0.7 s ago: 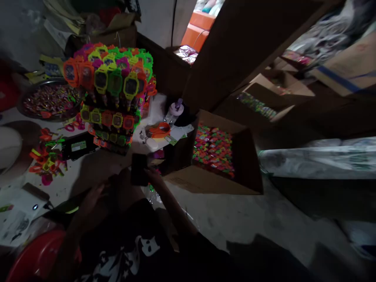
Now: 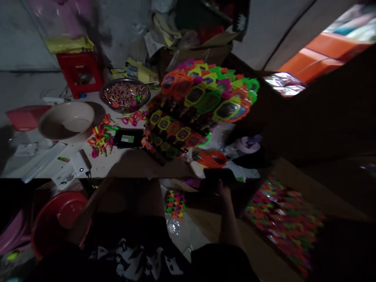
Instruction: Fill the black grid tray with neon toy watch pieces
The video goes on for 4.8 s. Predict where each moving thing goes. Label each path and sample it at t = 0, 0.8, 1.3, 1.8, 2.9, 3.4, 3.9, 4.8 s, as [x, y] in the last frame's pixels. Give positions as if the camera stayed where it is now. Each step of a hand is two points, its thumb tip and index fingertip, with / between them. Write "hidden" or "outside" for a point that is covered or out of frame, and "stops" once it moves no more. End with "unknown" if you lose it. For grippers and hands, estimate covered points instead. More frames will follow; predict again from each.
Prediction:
black grid tray: [129, 139] [122, 141] [118, 148] [118, 170] [118, 172] [114, 170] [113, 171] [118, 173]
right hand: [217, 177]/[217, 183] [130, 150]/[125, 144] [134, 147]/[129, 140] [131, 167]/[128, 164] [122, 147]/[123, 141] [109, 152]/[111, 152] unknown

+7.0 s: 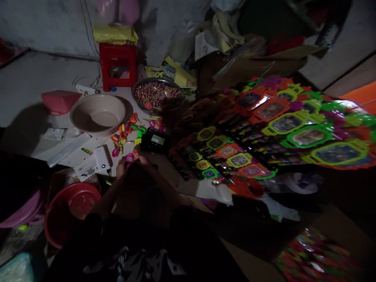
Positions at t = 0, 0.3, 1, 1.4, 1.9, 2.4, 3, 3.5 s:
black grid tray: [141, 172] [140, 173] [137, 173] [135, 173] [133, 176] [133, 176] [135, 176] [137, 175]
pink toy watch: [129, 158] [130, 158] [123, 159] stops
orange toy watch: [135, 154] [135, 155] [126, 155] stops
yellow toy watch: hidden hidden hidden [137, 144] [137, 161] [135, 163] [130, 161] [130, 161]
left hand: [131, 163]/[129, 161] [131, 163]/[129, 161] [125, 164]/[123, 160] [124, 166]/[121, 163] stops
right hand: [130, 160]/[131, 159] [131, 160]/[131, 161] [130, 146]/[126, 146] [133, 152]/[133, 151] [130, 163]/[131, 163] [129, 167]/[130, 165] [130, 166]/[127, 164] [137, 147]/[137, 144]

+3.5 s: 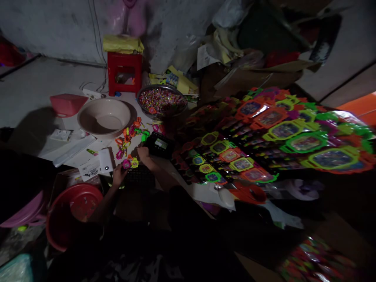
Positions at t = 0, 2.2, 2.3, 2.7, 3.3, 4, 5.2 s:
green toy watch: [143, 140] [142, 161] [142, 160] [140, 160] stops
right hand: [141, 150]/[140, 147] [135, 167]/[135, 166] [134, 167]/[134, 166] [133, 167]/[133, 166] [132, 168]/[134, 168] [139, 164]/[135, 160] unknown

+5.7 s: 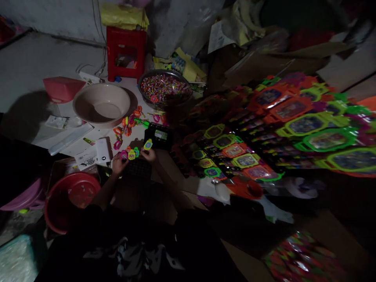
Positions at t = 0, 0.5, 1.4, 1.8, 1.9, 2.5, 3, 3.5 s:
yellow toy watch: [148, 145] [142, 156] [137, 156] stops
orange toy watch: hidden hidden [128, 131] [127, 133] [129, 134] [144, 140] [144, 152] [144, 151]
right hand: [140, 151]/[140, 150] [136, 161]/[134, 158] [137, 153]/[134, 151] [131, 133]/[124, 129] unknown

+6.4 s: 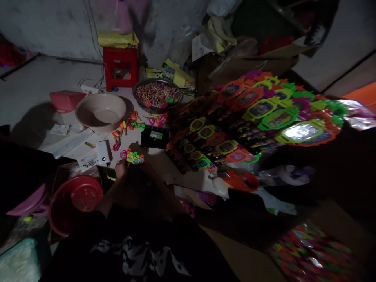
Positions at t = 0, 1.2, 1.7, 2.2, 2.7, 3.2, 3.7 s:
black grid tray: [135, 171] [135, 170] [141, 162] [142, 161] [144, 159] [141, 160] [141, 161]
pink toy watch: [123, 154] [125, 153] [132, 147] stops
yellow toy watch: [130, 157] [130, 157] [139, 148] [139, 146] [128, 149] stops
yellow toy watch: [136, 160] [136, 160] [145, 151] [145, 148] [140, 146] stops
orange toy watch: hidden [142, 157] [152, 152] hidden hidden hidden hidden
pink toy watch: [116, 146] [116, 146] [116, 148] [116, 154] [145, 166] [156, 152] [154, 152]
left hand: [129, 163]/[126, 161] [131, 161]/[128, 159] [123, 155]/[120, 150] [122, 159]/[119, 155] [134, 166]/[136, 161] [133, 151]/[130, 149] [133, 151]/[130, 149]

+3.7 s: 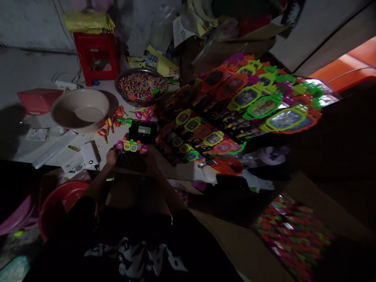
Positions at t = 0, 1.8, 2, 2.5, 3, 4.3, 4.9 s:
black grid tray: [131, 161] [127, 164] [128, 162] [126, 161] [126, 163] [126, 163] [125, 166]
pink toy watch: [120, 146] [110, 158] [110, 155] stops
green toy watch: [121, 121] hidden [126, 118] [139, 144] [137, 147] [134, 147] [135, 150]
left hand: [121, 151]/[119, 149] [113, 161]/[113, 157] stops

